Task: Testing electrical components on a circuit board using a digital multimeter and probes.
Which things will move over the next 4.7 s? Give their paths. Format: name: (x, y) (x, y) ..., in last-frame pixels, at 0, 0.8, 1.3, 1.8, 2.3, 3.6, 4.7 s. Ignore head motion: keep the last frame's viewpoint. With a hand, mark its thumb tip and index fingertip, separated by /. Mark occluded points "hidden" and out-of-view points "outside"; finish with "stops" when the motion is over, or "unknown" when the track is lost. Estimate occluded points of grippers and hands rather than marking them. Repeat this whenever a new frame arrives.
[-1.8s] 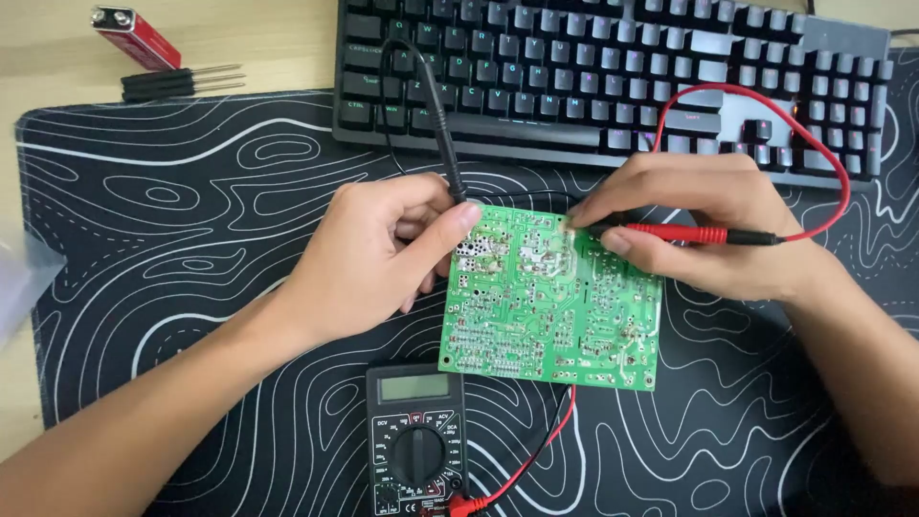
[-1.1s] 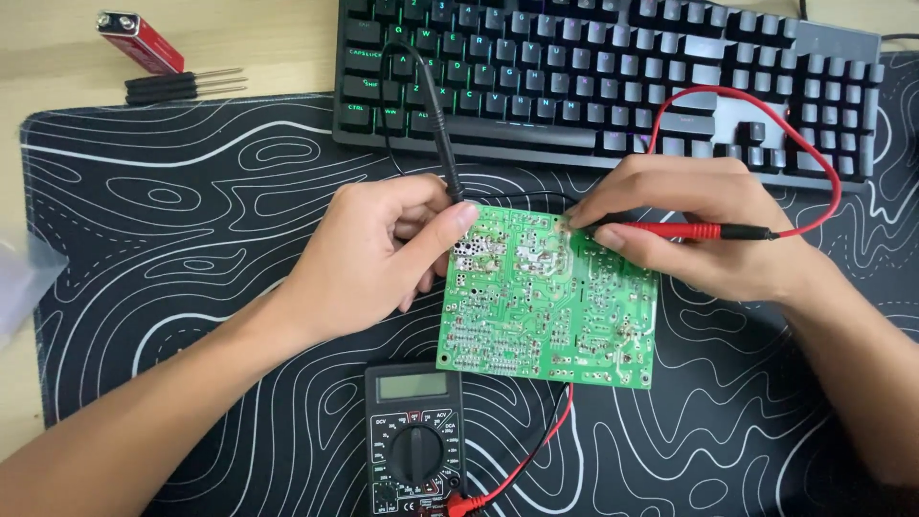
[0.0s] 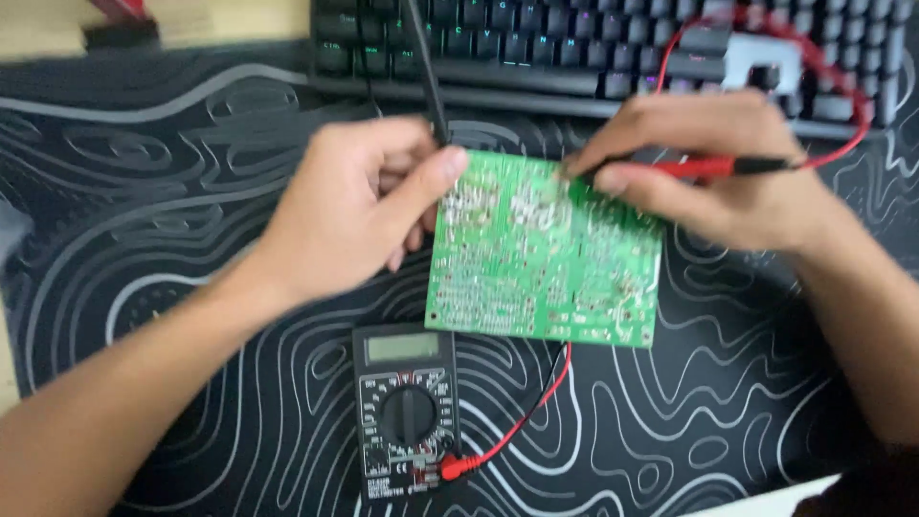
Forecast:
black multimeter probe: (428, 75) (429, 71) (426, 71) (425, 66) (426, 64) (429, 63) (425, 50)
left hand: (451, 161)/(439, 206) (461, 157)/(438, 207) (460, 156)/(436, 207) (462, 157)/(438, 207) (461, 156)/(436, 207) (458, 155)/(431, 208) (456, 139)/(429, 201)

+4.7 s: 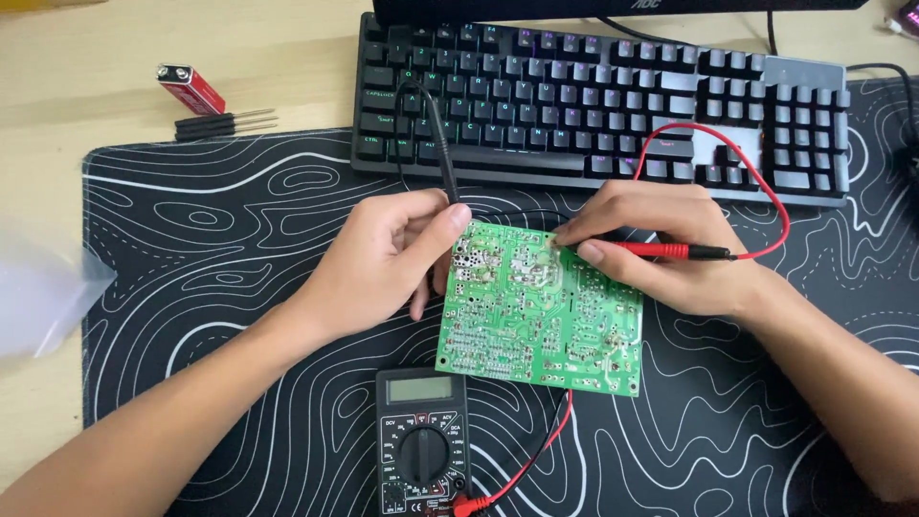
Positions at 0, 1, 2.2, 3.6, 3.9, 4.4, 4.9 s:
black multimeter probe: (442, 151) (464, 167) (458, 160) stops
left hand: (465, 216)/(443, 264) (472, 228)/(486, 227) (473, 230)/(472, 226) (473, 228)/(453, 236) stops

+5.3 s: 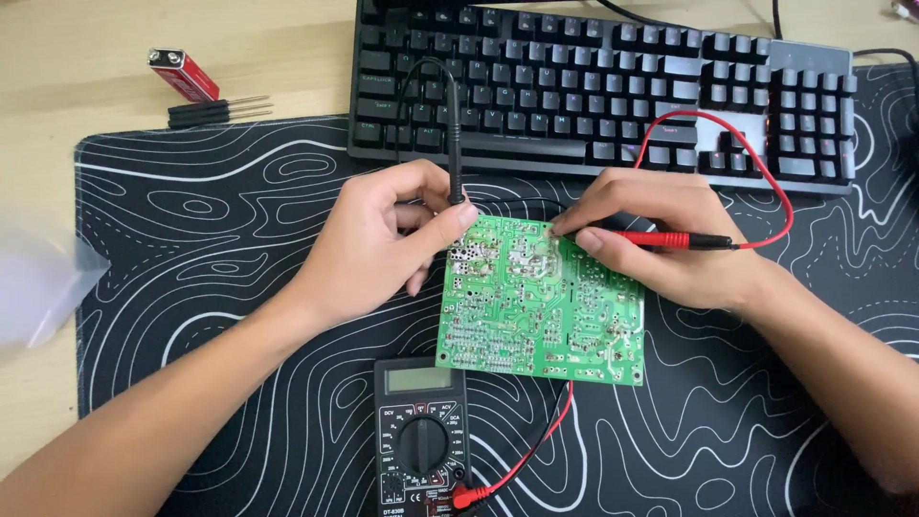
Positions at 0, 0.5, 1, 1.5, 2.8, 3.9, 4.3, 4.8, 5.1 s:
black multimeter probe: (455, 145) (462, 146) (495, 164) (459, 147) (463, 148) (454, 147) stops

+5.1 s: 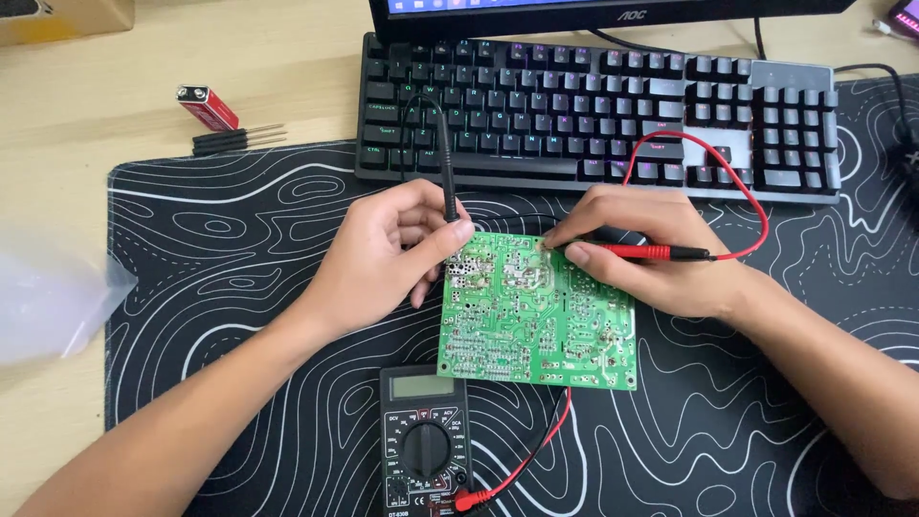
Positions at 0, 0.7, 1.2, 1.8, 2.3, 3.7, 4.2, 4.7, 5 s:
black multimeter probe: (447, 168) (446, 168) (446, 168) (446, 168) (438, 171) (436, 162) (430, 162) (426, 200) (426, 210)
red multimeter probe: (636, 251) (636, 251) (636, 251) (637, 251) (635, 251) (636, 253) (628, 239) (638, 289) (677, 277)
green circuit board: (538, 310) (538, 310) (538, 311) (539, 310) (538, 310) (536, 311) (534, 316) (523, 357) (517, 376)
left hand: (469, 230)/(465, 234) (468, 230)/(466, 233) (469, 230)/(466, 233) (470, 230)/(468, 236) (467, 232)/(468, 234) (462, 211)/(455, 236) (458, 209)/(460, 236) (449, 254)/(452, 277) (444, 273)/(430, 300)
right hand: (569, 250)/(548, 250) (569, 249)/(547, 250) (569, 251)/(548, 250) (569, 249)/(547, 251) (569, 249)/(547, 251) (568, 251)/(547, 250) (555, 255)/(541, 253) (562, 300)/(570, 288) (615, 301)/(607, 288)

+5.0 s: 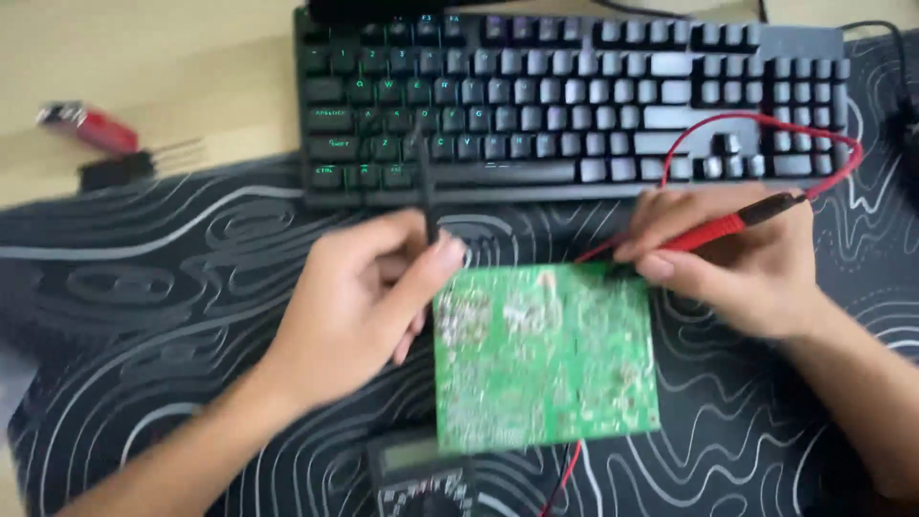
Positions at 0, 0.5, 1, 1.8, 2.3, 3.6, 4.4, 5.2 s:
black multimeter probe: (427, 187) (422, 150) (406, 159) (406, 158) (410, 158) (415, 164) (427, 165) (448, 156)
red multimeter probe: (704, 234) (725, 178) (722, 188) (709, 225) (667, 227) (653, 228) stops
green circuit board: (544, 356) (549, 291) (544, 293) (546, 292) (544, 289) (551, 289) stops
left hand: (455, 255)/(440, 287) (458, 204)/(459, 222) (446, 208)/(457, 223) (451, 212)/(455, 221) (449, 210)/(459, 226) (402, 127)/(339, 47) (402, 132)/(350, 63) (463, 198)/(422, 169)
right hand: (639, 266)/(627, 253) (704, 165)/(695, 188) (694, 170)/(689, 184) (664, 211)/(667, 229) (644, 230)/(631, 219) (629, 229)/(614, 220) (624, 229)/(612, 219) (637, 236)/(613, 224)

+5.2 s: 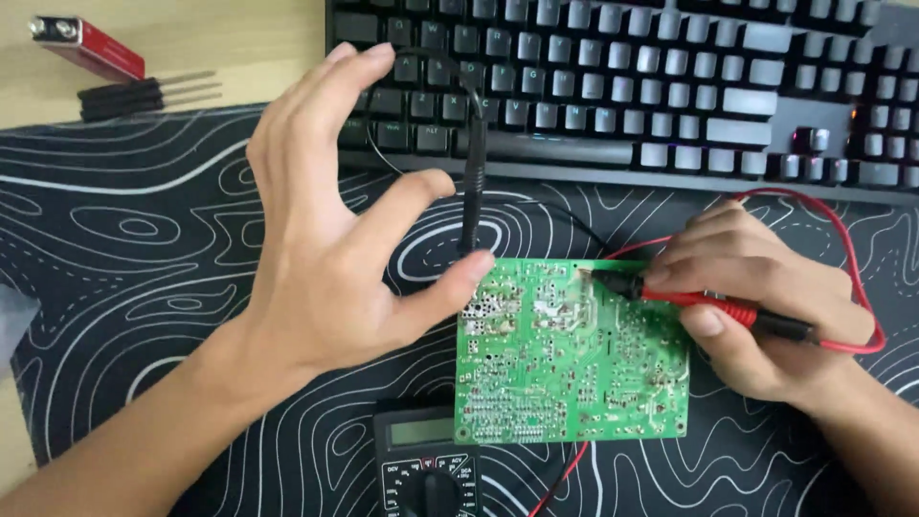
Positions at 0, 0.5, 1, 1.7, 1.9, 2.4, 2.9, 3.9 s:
black multimeter probe: (474, 187) (464, 184) (471, 189) (473, 191) (440, 192) (439, 191) (467, 179) (480, 178)
red multimeter probe: (704, 303) (703, 311) (698, 309) (693, 319) (694, 317) (698, 315) (666, 325) (636, 376)
left hand: (485, 248)/(441, 193) (478, 240)/(443, 198) (430, 133)/(363, 54) (421, 130)/(361, 49) (418, 134)/(355, 37) (419, 187)/(366, 101) (473, 236)/(378, 82) (487, 266)/(443, 286)
right hand: (687, 309)/(659, 281) (687, 311)/(661, 288) (684, 312)/(655, 286) (669, 322)/(647, 293) (676, 323)/(652, 292) (678, 318)/(659, 294) (635, 325)/(627, 300) (597, 372)/(589, 356)

